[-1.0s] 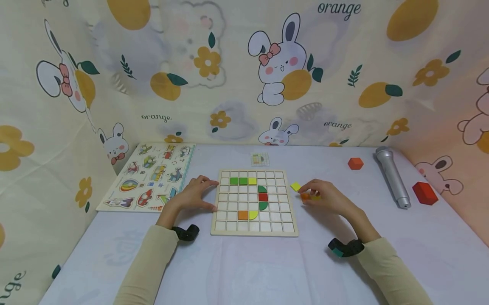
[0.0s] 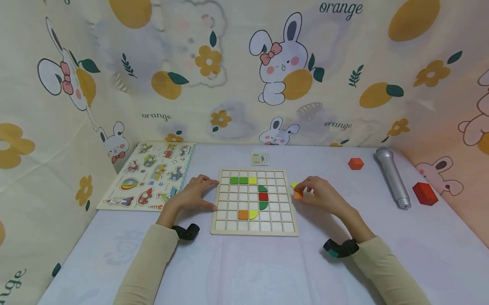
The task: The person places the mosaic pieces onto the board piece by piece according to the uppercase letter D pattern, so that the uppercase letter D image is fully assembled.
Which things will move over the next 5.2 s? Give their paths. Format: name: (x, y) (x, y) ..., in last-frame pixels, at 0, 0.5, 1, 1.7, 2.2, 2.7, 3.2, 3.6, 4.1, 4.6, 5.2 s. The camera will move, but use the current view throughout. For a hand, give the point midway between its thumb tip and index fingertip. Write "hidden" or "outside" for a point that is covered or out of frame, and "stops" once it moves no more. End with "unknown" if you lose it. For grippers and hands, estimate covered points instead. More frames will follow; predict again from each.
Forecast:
orange square tile: (298, 195) (256, 203) (234, 214) stops
yellow square tile: (294, 185) (294, 185) (294, 185) (294, 185) (294, 185) (295, 185) (296, 186) (296, 186) (296, 186) (276, 184) (240, 201)
right hand: (300, 196) (260, 203) (238, 214) (237, 218) (237, 216) (269, 189) (295, 183) (298, 186) (300, 186) (280, 184) (245, 202)

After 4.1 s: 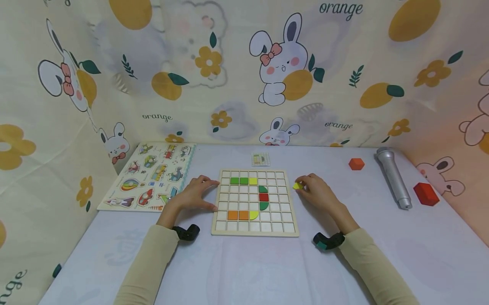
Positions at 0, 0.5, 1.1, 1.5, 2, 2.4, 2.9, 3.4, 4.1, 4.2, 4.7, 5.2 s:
yellow square tile: (296, 186) (276, 185) (241, 202) (233, 205) stops
yellow square tile: (318, 200) (318, 200) (318, 200) (318, 200) (318, 200) (318, 200) (318, 200) (318, 200) (317, 198) (317, 199) (307, 193) (263, 196)
right hand: (301, 187) (280, 185) (245, 203) (237, 205) (238, 206) (249, 199) (290, 190) (306, 187) (318, 197) (318, 197) (307, 194) (264, 196)

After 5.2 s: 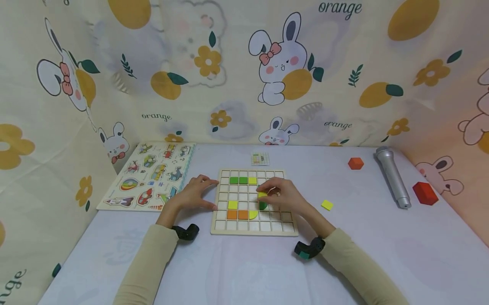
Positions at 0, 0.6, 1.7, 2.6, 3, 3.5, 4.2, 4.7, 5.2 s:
yellow square tile: (262, 195) (233, 195) stops
yellow square tile: (327, 205) (327, 205) (327, 205) (327, 205) (327, 205) (327, 205) (326, 203) (301, 191) (255, 181)
right hand: (263, 195) (235, 195) (236, 196) (281, 197) (312, 196) (323, 199) (328, 203) (303, 192) (257, 182)

